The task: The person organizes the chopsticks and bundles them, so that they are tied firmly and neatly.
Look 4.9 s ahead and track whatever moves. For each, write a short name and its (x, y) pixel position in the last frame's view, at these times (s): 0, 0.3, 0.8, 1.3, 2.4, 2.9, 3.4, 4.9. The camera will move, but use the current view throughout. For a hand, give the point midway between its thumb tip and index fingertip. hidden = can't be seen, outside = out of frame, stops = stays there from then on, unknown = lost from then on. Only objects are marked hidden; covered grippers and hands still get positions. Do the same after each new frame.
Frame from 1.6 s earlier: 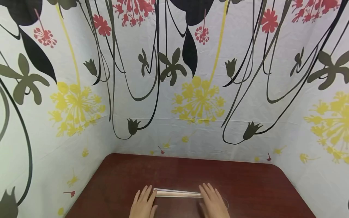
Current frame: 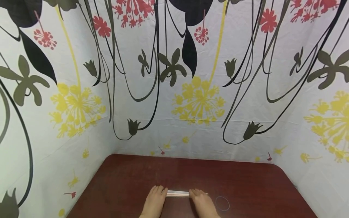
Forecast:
bunch of white chopsticks: (179, 194) (180, 195) (181, 196) (179, 198) (179, 202) (180, 198) (177, 199) (175, 200)
left hand: (167, 195) (167, 194) (168, 195) (168, 197) (167, 202) (169, 197) (171, 196) (165, 195)
right hand: (196, 196) (196, 195) (196, 196) (195, 199) (191, 200) (207, 182) (206, 182) unknown

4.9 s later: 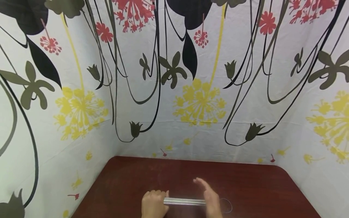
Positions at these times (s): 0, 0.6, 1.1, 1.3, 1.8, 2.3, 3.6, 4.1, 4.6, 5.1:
bunch of white chopsticks: (177, 202) (176, 202) (175, 200) (175, 200) (173, 200) (173, 201) (172, 187) (177, 189) (171, 184) (171, 184)
blue rubber band: (226, 206) (226, 206) hidden hidden hidden hidden (195, 189) (199, 192) (189, 192) (193, 191)
left hand: (166, 197) (165, 197) (162, 197) (162, 197) (160, 197) (160, 198) (158, 186) (162, 185) (159, 182) (158, 182)

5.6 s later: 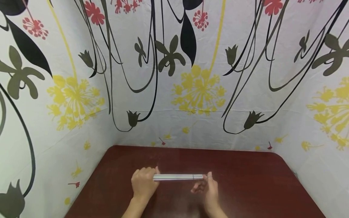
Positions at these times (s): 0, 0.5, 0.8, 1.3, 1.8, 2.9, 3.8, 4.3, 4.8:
bunch of white chopsticks: (171, 177) (170, 175) (165, 171) (164, 169) (166, 170) (171, 180) (171, 177) (178, 180) (174, 179)
blue rubber band: (194, 178) (191, 176) (188, 174) (184, 174) (187, 171) (194, 181) (191, 176) (192, 181) (189, 178)
right hand: (206, 176) (194, 178) (193, 183) (183, 194) (203, 173) (195, 187) (200, 176) (193, 181) (197, 180)

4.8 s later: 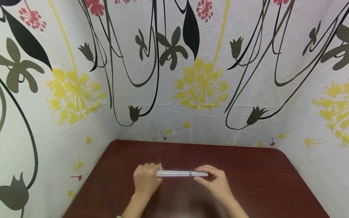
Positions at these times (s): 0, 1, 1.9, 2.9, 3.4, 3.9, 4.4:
bunch of white chopsticks: (176, 174) (178, 177) (180, 176) (181, 178) (185, 180) (182, 176) (183, 174)
blue rubber band: (190, 174) (190, 177) (187, 177) (183, 178) (182, 179) (179, 176) (185, 174)
left hand: (159, 171) (162, 173) (164, 171) (165, 172) (169, 173) (168, 171) (173, 176)
right hand: (198, 175) (194, 179) (191, 180) (187, 179) (181, 181) (191, 179) (200, 176)

